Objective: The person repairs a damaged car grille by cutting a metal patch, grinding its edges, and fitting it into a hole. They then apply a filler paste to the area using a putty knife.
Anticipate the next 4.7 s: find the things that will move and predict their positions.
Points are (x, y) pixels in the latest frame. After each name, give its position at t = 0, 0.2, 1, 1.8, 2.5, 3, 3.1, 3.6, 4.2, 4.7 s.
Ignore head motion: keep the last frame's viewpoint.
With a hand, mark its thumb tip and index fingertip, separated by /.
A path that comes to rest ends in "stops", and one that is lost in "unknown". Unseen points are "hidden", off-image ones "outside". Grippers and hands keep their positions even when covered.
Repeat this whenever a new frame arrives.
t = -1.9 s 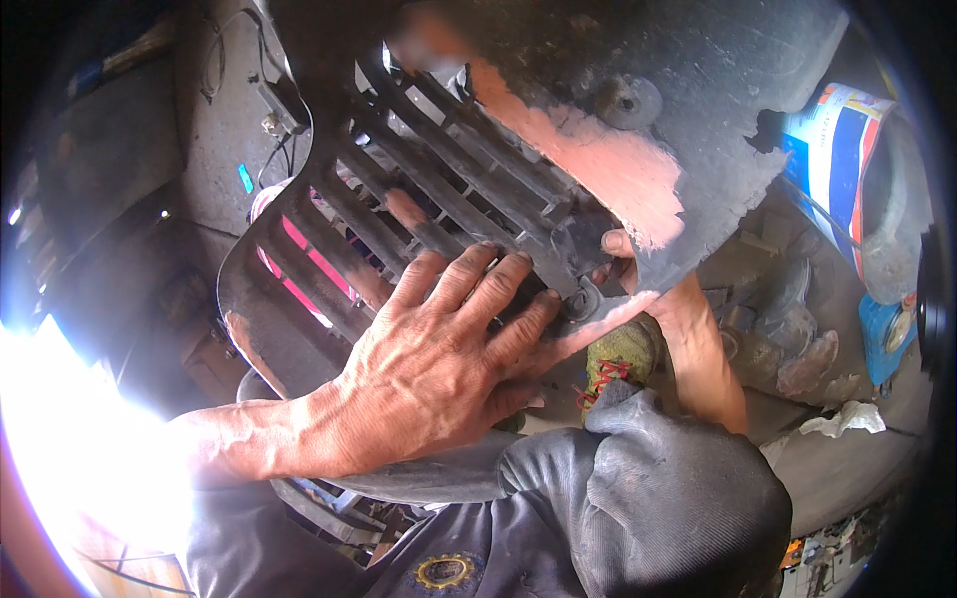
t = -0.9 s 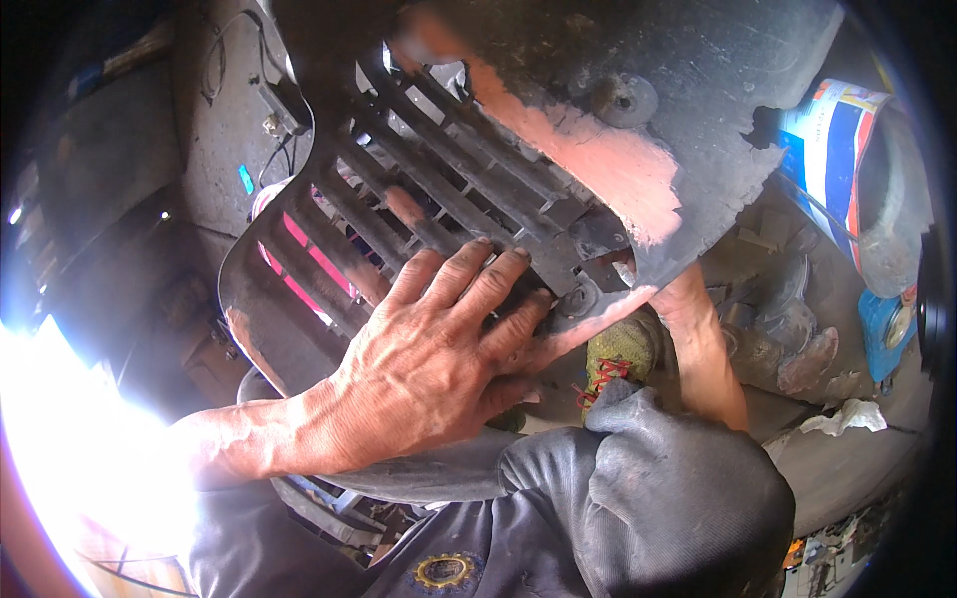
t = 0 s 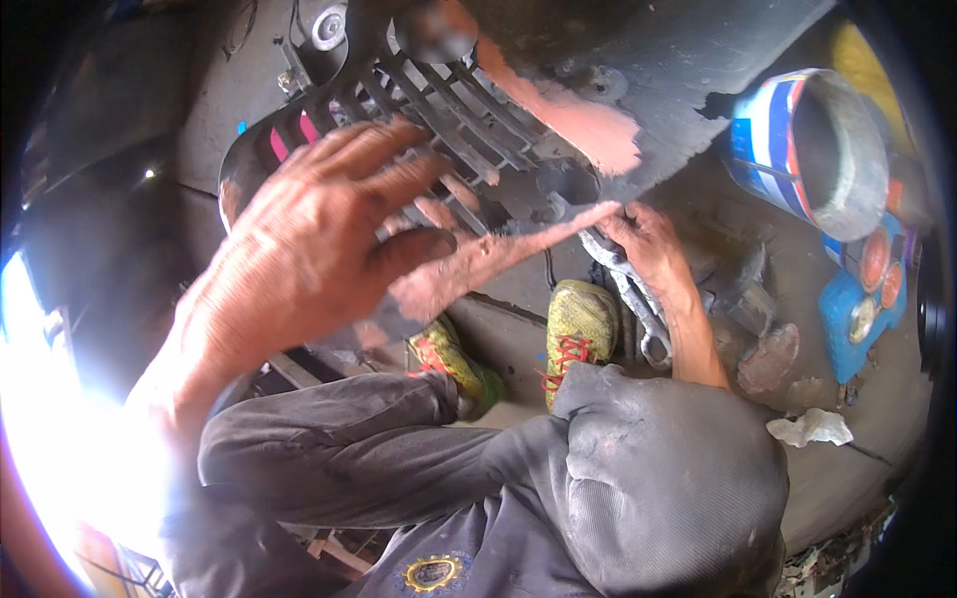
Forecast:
small dark gray patch piece: (565, 181) (565, 181) hidden (572, 177) (564, 156) stops
left hand: (415, 237)/(442, 159) (322, 214)/(351, 141) (446, 189)/(477, 158) (504, 338)/(544, 237) (516, 335)/(546, 236) (511, 341)/(547, 237) (514, 341)/(549, 234) (527, 332)/(552, 232) (523, 321)/(546, 230) (532, 332)/(553, 242)
right hand: (602, 218)/(605, 228) (644, 218)/(648, 232) (672, 200)/(655, 188) (647, 250)/(627, 217) (643, 236)/(634, 220) (648, 235)/(629, 225) (647, 238)/(630, 221) (638, 245)/(630, 212) (634, 239)/(625, 207) (641, 250)/(633, 210)

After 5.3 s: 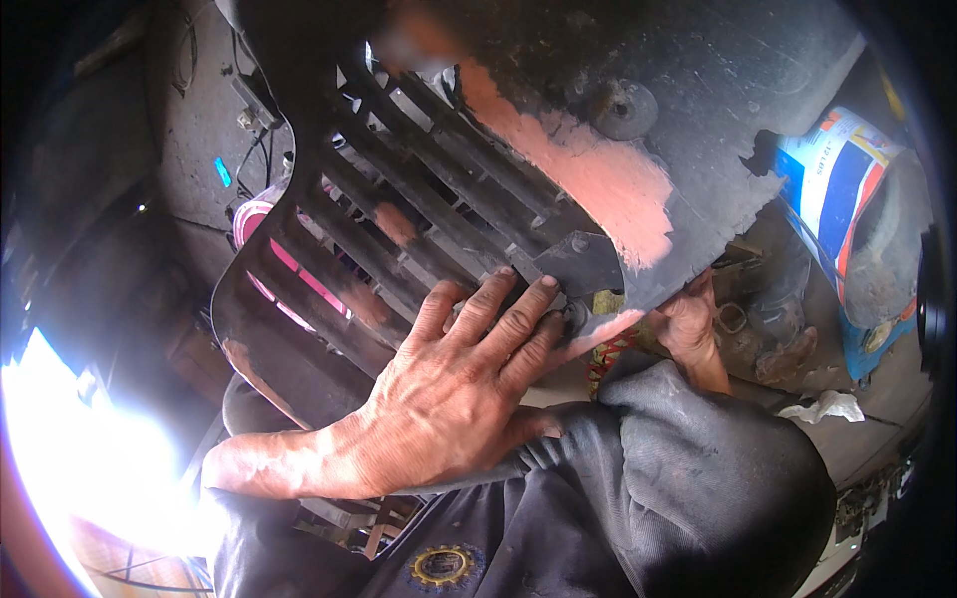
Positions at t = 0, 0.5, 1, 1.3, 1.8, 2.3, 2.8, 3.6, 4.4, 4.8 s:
right hand: (657, 299)/(661, 252) (653, 294)/(657, 232) (658, 298)/(656, 235) (650, 288)/(653, 231) (645, 293)/(655, 223) (650, 294)/(658, 224) (652, 293)/(657, 230) (669, 298)/(660, 238) (662, 299)/(665, 257) (667, 295)/(667, 251)

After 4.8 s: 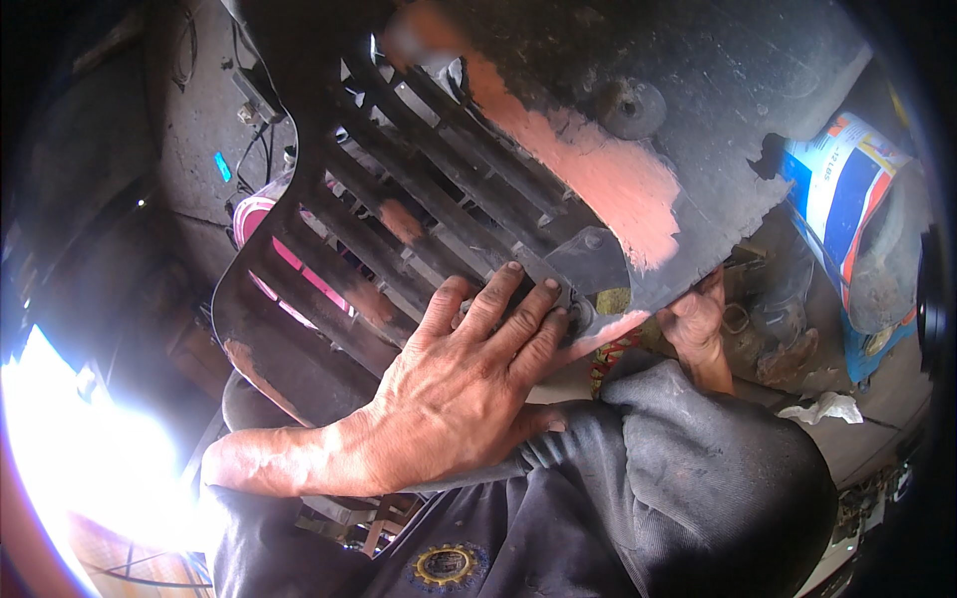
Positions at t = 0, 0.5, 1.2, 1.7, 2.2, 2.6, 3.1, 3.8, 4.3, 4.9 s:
small dark gray patch piece: (588, 260) (589, 263) (588, 261) (589, 260) (598, 261) (601, 258) (600, 264) (347, 433) (280, 472) (227, 399)
silver tin snips: hidden hidden hidden hidden hidden hidden hidden hidden (624, 292) (686, 266)
left hand: (548, 423)/(566, 318) (547, 423)/(564, 315) (544, 420)/(560, 316) (548, 414)/(558, 313) (533, 314)/(567, 272) (543, 296)/(568, 268) (534, 301)/(589, 244) (207, 371)/(135, 317) (286, 495)/(272, 487) (248, 444)/(235, 440)
right hand: (672, 296)/(673, 252) (670, 301)/(673, 267) (668, 299)/(666, 259) (668, 299)/(665, 244) (672, 301)/(662, 236) (667, 296)/(655, 236) (646, 287)/(643, 209) (614, 294)/(602, 222) (529, 335)/(506, 311) (720, 315)/(735, 279)

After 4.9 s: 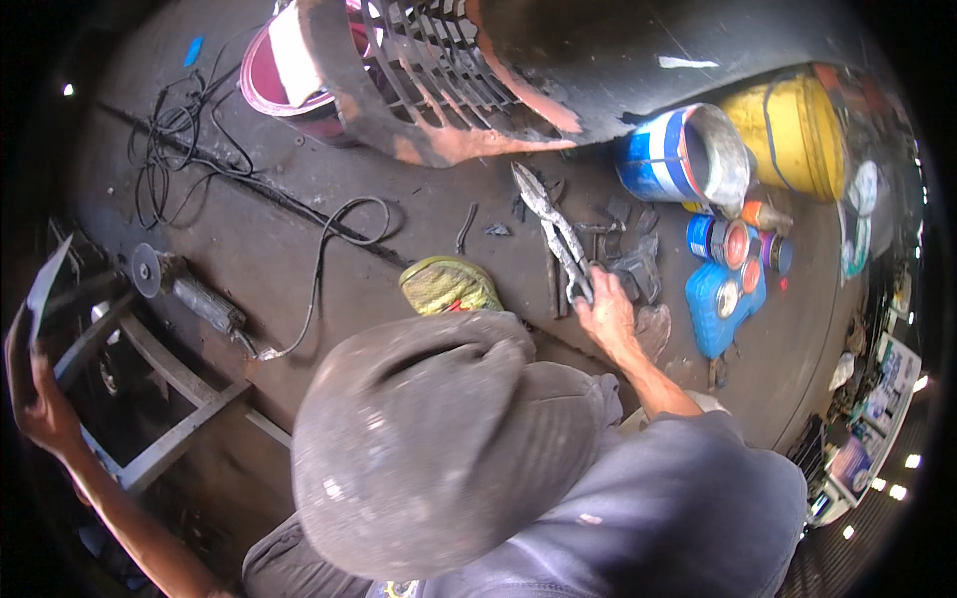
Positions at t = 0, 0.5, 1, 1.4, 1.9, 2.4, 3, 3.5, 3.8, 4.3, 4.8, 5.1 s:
small dark gray patch piece: (46, 280) (83, 342) (173, 401) (216, 503) (221, 466) (221, 464) (221, 464) (221, 465) (219, 463) stops
silver tin snips: (558, 235) (569, 217) (506, 190) (280, 407) (319, 435) (319, 441) (320, 433) (318, 434) (322, 430) (330, 424) (333, 422) (332, 417)
left hand: (41, 360)/(31, 345) (105, 384)/(73, 348) (187, 417)/(167, 404) (233, 518)/(221, 513) (244, 477)/(226, 477) (249, 474)/(227, 477) (252, 473)/(229, 477) (251, 474)/(230, 476) (230, 477)/(225, 471) (233, 474)/(238, 464) stops
right hand: (582, 301)/(592, 270) (640, 274)/(642, 254) (613, 327)/(607, 295) (366, 417)/(345, 378) (415, 468)/(384, 419) (382, 489)/(378, 415) (389, 479)/(378, 414) (389, 474)/(373, 424) (391, 465)/(375, 424) (396, 459)/(379, 419) (399, 453)/(382, 419) (398, 443)/(382, 411)

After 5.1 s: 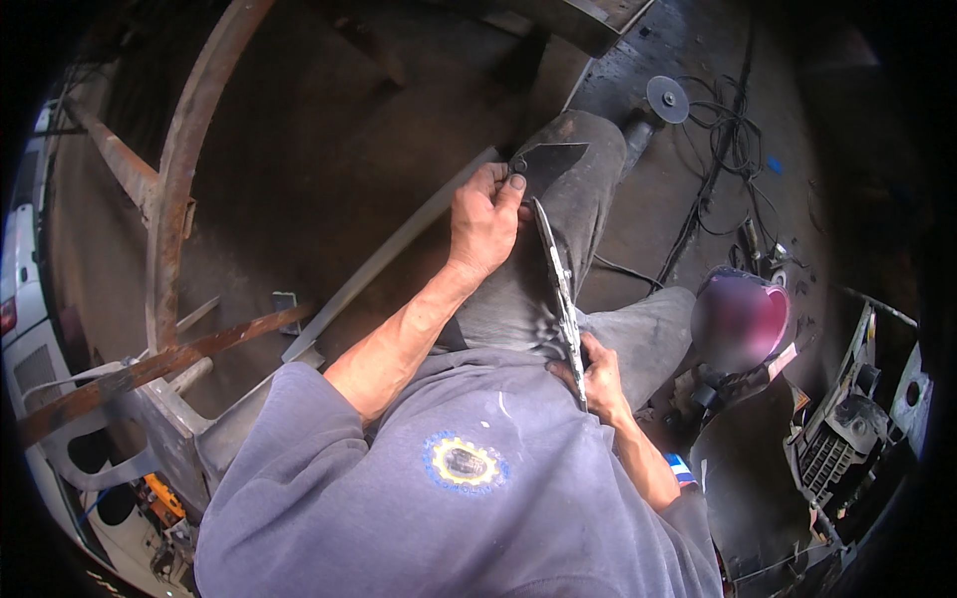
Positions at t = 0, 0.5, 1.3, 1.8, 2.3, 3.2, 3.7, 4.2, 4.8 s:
small dark gray patch piece: (546, 163) (547, 164) (564, 180) (566, 182) (567, 180) (651, 202) (752, 392) (691, 478) (651, 434)
silver tin snips: (564, 303) (573, 303) (574, 300) (575, 299) (573, 299) (630, 410) (591, 397) (611, 425) (638, 466)
left hand: (519, 177)/(520, 180) (518, 162)/(520, 168) (543, 164)/(542, 169) (547, 167)/(541, 166) (545, 171)/(540, 167) (633, 243)/(636, 216) (747, 396)/(756, 379) (719, 474)/(720, 463) (667, 353)/(655, 342)
right hand: (547, 369)/(563, 347) (556, 382)/(578, 342) (556, 379)/(575, 347) (555, 378)/(573, 345) (555, 374)/(573, 353) (594, 430)/(604, 438) (544, 418)/(557, 423) (668, 482)/(679, 470) (650, 445)/(644, 440)

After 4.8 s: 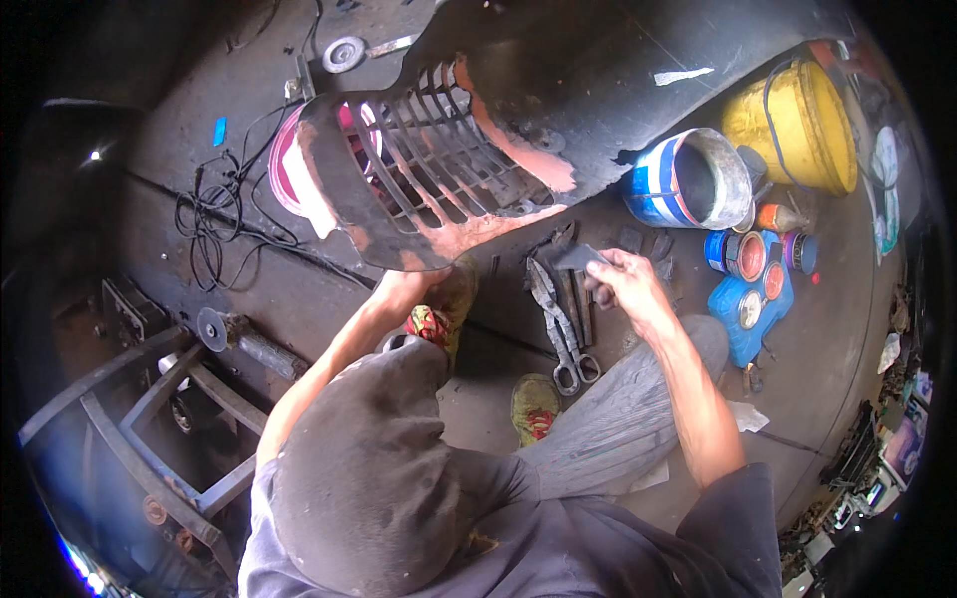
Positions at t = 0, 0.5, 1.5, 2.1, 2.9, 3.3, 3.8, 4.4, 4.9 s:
small dark gray patch piece: (576, 257) (565, 237) (532, 216) (524, 215) (521, 219) stops
left hand: (445, 266)/(444, 267) (394, 321)/(422, 355) (488, 244)/(505, 194) (515, 275)/(510, 216) (513, 272)/(503, 220) (513, 274)/(501, 221) (508, 274)/(499, 221) (505, 273)/(501, 219) (494, 275)/(488, 213)
right hand: (589, 265)/(588, 262) (569, 240)/(564, 233) (560, 247)/(560, 231) (561, 241)/(558, 228) (558, 241)/(554, 226) (553, 234)/(552, 220) (554, 243)/(555, 222) (552, 252)/(552, 228) (553, 252)/(550, 229)

